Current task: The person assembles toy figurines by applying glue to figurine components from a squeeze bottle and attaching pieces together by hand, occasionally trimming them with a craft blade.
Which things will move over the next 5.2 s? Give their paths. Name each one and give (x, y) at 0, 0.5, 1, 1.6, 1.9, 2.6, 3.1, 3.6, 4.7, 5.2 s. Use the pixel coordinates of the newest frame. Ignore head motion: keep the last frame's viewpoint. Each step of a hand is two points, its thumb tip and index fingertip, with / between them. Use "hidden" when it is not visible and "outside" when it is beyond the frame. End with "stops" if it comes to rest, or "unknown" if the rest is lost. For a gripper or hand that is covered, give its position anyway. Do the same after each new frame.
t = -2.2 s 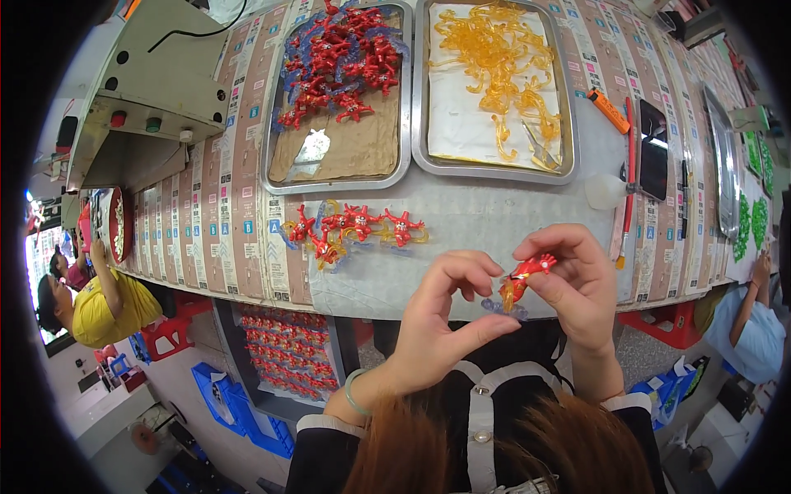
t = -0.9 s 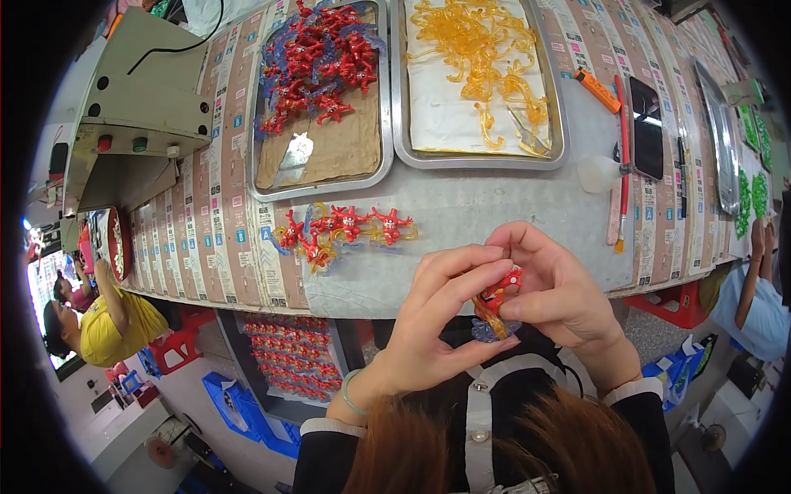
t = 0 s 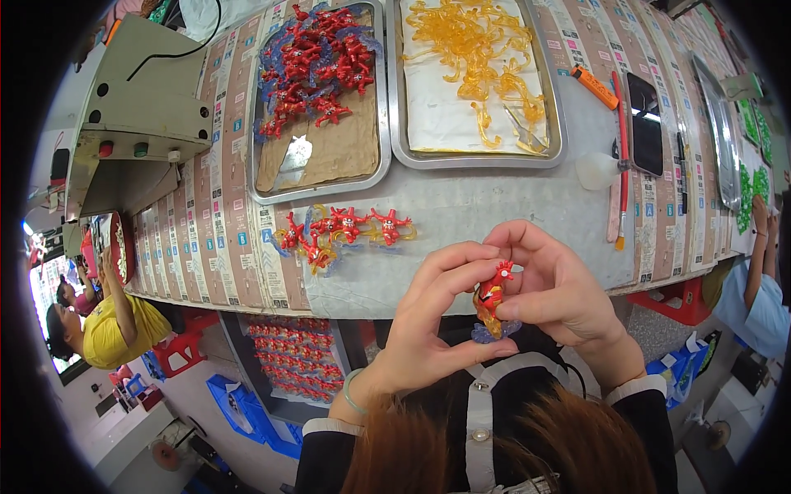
red figurine with yellow piece and blue base: (492, 301) (494, 306) (492, 303) (428, 213) stops
red figurine with blue base: hidden hidden hidden hidden hidden (287, 129) (387, 219) (457, 269) (458, 292) (452, 276)
translucent yellow curved piece: hidden hidden hidden hidden (475, 94) (522, 106) (465, 254) (504, 281) (461, 270) (450, 266)
red figurine with blue base: (330, 111) (330, 111) (330, 111) (318, 116) (325, 122) (315, 151) stops
left hand: (511, 347)/(500, 265) (512, 353)/(501, 269) (510, 345)/(499, 268) (331, 131)/(326, 114) (346, 126)/(332, 118) (324, 129)/(318, 125) (374, 203)/(386, 175) (437, 257)/(446, 218) (453, 277)/(466, 240) (447, 284)/(453, 235)
right hand: (503, 310)/(488, 245) (506, 311)/(487, 253) (503, 307)/(483, 249) (445, 216)/(444, 189) (481, 109)/(480, 94) (506, 74)/(508, 71) (474, 209)/(466, 200) (496, 239)/(480, 230) (470, 285)/(476, 279) (467, 286)/(467, 278)

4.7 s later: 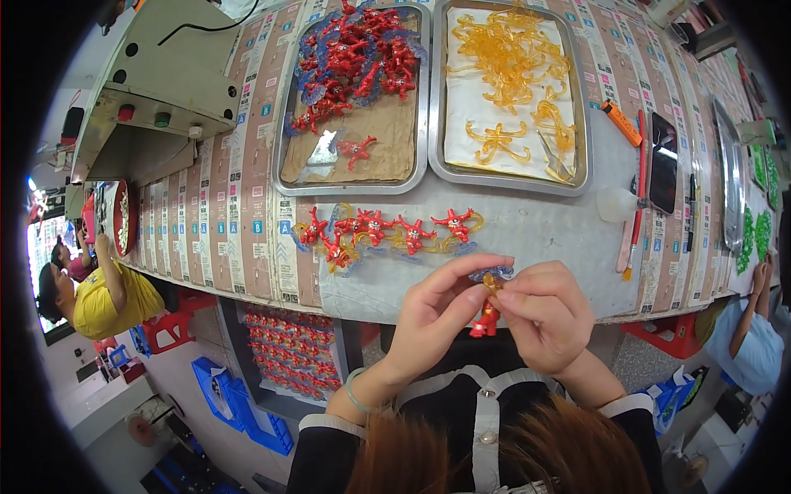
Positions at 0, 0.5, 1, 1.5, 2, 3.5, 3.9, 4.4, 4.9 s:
red figurine with blue base: (487, 306) (483, 290) (474, 302) (477, 289) (477, 286) (482, 259) (489, 273) (499, 302) (497, 314)
translucent yellow curved piece: (492, 285) (483, 281) (476, 288) (480, 272) (480, 269) (508, 259) (515, 277) (501, 287) (498, 295)
left hand: (483, 292)/(498, 257) (478, 298)/(487, 251) (475, 310)/(479, 273) (449, 262)/(472, 239) (454, 257)/(472, 236) (490, 267)/(488, 263) (494, 290)/(489, 268) (490, 285)/(504, 240) (498, 312)/(512, 273)
right hand: (498, 301)/(508, 296) (494, 302)/(498, 294) (491, 306)/(499, 299) (511, 295)/(509, 277) (514, 287)/(503, 275) (516, 264)/(516, 252) (516, 288)/(514, 265) (497, 327)/(512, 312) (494, 337)/(515, 310)

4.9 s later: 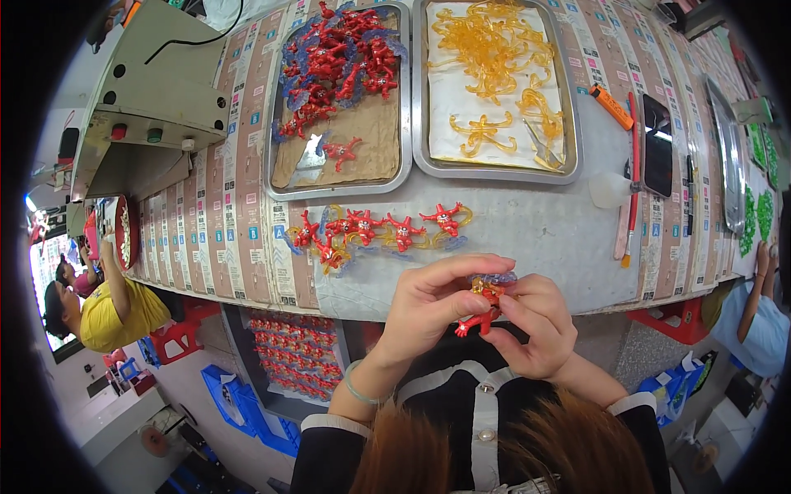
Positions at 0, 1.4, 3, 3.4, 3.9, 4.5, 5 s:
red figurine with blue base: (484, 309) (500, 282) (475, 276) (476, 278) (475, 278) (476, 278) (472, 284)
translucent yellow curved piece: (484, 289) (497, 268) (484, 263) (485, 264) (485, 264) (487, 264) (484, 271)
white glue squeeze bottle: (608, 190) (608, 190) (572, 312) (567, 313) (561, 319) stops
left hand: (485, 306)/(498, 266) (491, 281)/(499, 243) (466, 287)/(464, 232) stops
right hand: (485, 332)/(502, 304) (507, 297)/(517, 274) (543, 344)/(590, 291) (535, 340)/(584, 293) (528, 349)/(579, 304) stops

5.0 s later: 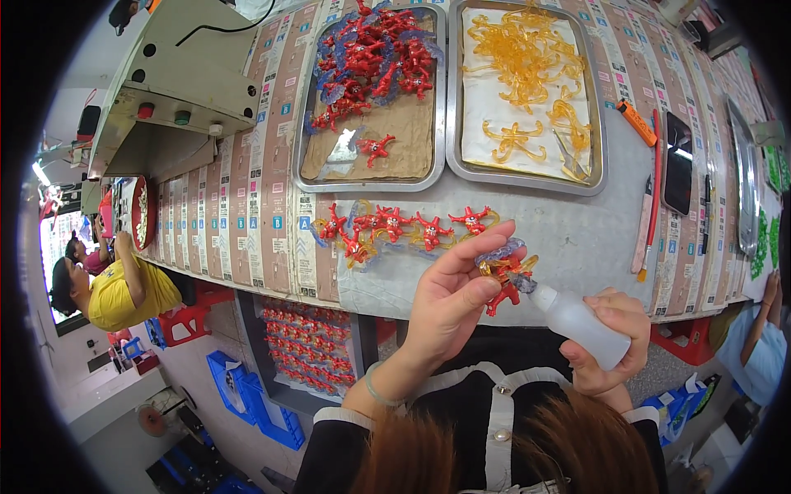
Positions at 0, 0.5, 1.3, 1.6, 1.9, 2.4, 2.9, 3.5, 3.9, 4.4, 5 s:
red figurine with blue base: (501, 285) (497, 291) (497, 278) (497, 278) (496, 278) (495, 279) (483, 258) (491, 282) (518, 303) stops
translucent yellow curved piece: (514, 273) (511, 280) (513, 264) (513, 264) (512, 264) (511, 263) (504, 248) (517, 274) (517, 283) (522, 288) (543, 301)
white glue squeeze bottle: (585, 326) (620, 317) (614, 320) (610, 317) (604, 315) (602, 317) (622, 318) (622, 218) stops
right hand: (551, 353)/(603, 313) (613, 356)/(644, 299) (592, 360)/(632, 302) (587, 352)/(628, 298) (575, 348)/(620, 297) (569, 350)/(618, 301) (602, 352)/(640, 295) (621, 268)/(662, 253) (518, 312)/(539, 281) (517, 310)/(539, 293) (531, 309)/(542, 287)

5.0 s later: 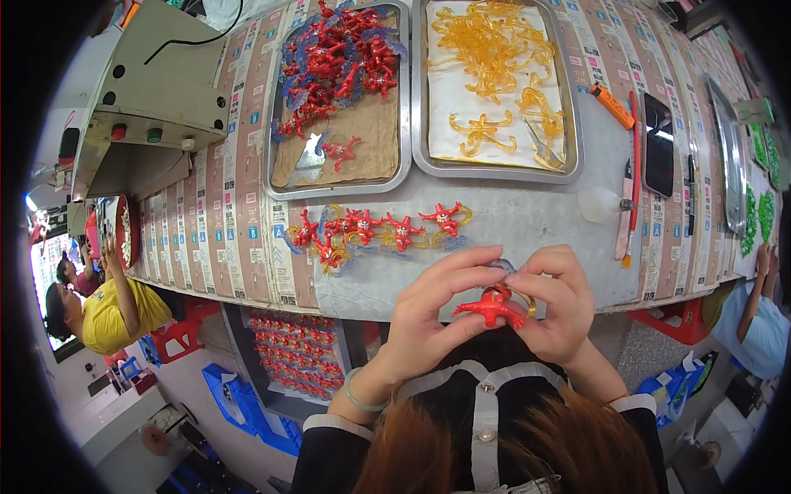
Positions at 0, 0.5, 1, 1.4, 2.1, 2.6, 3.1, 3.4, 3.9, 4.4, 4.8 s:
red figurine with blue base: (492, 304) (481, 284) (482, 278) (489, 295) (483, 278) (466, 270) stops
translucent yellow curved piece: (519, 296) (513, 284) (512, 269) (514, 282) (511, 263) (489, 248) (492, 249) stops
white glue squeeze bottle: (599, 205) (599, 205) (599, 205) (599, 205) (604, 204) (578, 307) (563, 321) (562, 319) (560, 320) (564, 321) (559, 315)
left hand: (493, 325)/(499, 273) (493, 305)/(488, 278) (496, 293)/(491, 284) (502, 301)/(508, 303) (490, 279)/(500, 286) (479, 273)/(473, 270) (483, 276)/(470, 280) (485, 276)/(473, 280) (484, 276)/(475, 278) (477, 273)/(487, 271) (477, 273)/(487, 274)
right hand: (508, 305)/(517, 282) (521, 295)/(529, 276) (524, 276)/(523, 265) (530, 285)/(513, 274) (591, 211)/(614, 190) (557, 321)/(600, 289) (541, 360)/(595, 312) (539, 351)/(591, 306) (544, 357)/(590, 310) (548, 356)/(593, 310) (537, 345)/(589, 304)

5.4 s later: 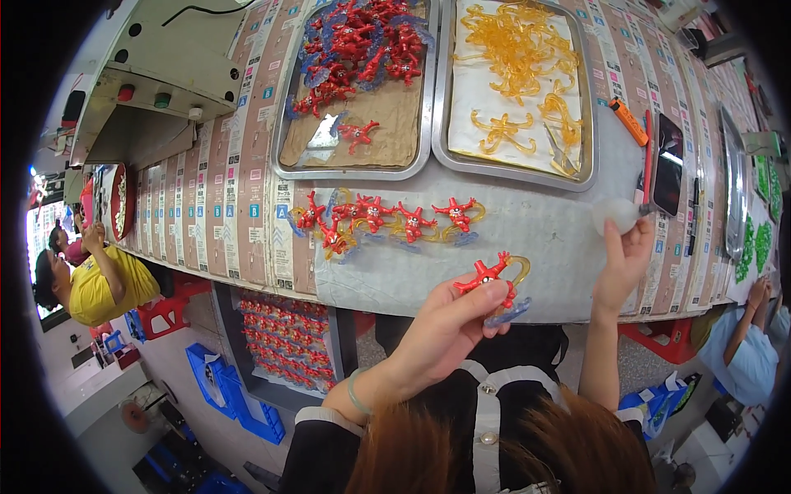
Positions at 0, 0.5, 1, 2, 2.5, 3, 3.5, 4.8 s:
red figurine with blue base: (488, 280) (502, 304) (500, 296) (503, 293) (448, 184) stops
translucent yellow curved piece: (519, 267) (532, 295) (528, 285) (523, 283) (466, 182) stops
white glue squeeze bottle: (615, 216) (606, 211) (606, 211) (606, 211) (606, 211) (630, 281) (577, 339) (573, 337)
orange lighter: (629, 122) (629, 122) (629, 122) (629, 122) (629, 122) (677, 190) (624, 348) (581, 321)
left hand: (498, 286)/(507, 288) (517, 317)/(501, 306) (515, 313)/(490, 309) (494, 300)/(503, 278) (570, 245)/(574, 180) (627, 303)/(627, 262) (590, 346)/(578, 334) (586, 341)/(571, 336)
right hand: (611, 224)/(632, 210) (536, 300)/(549, 284) (540, 288)/(541, 282) (536, 296)/(544, 278) (658, 199)/(666, 185) (671, 180)/(665, 162) (626, 339)/(624, 333) (591, 305)/(580, 309)

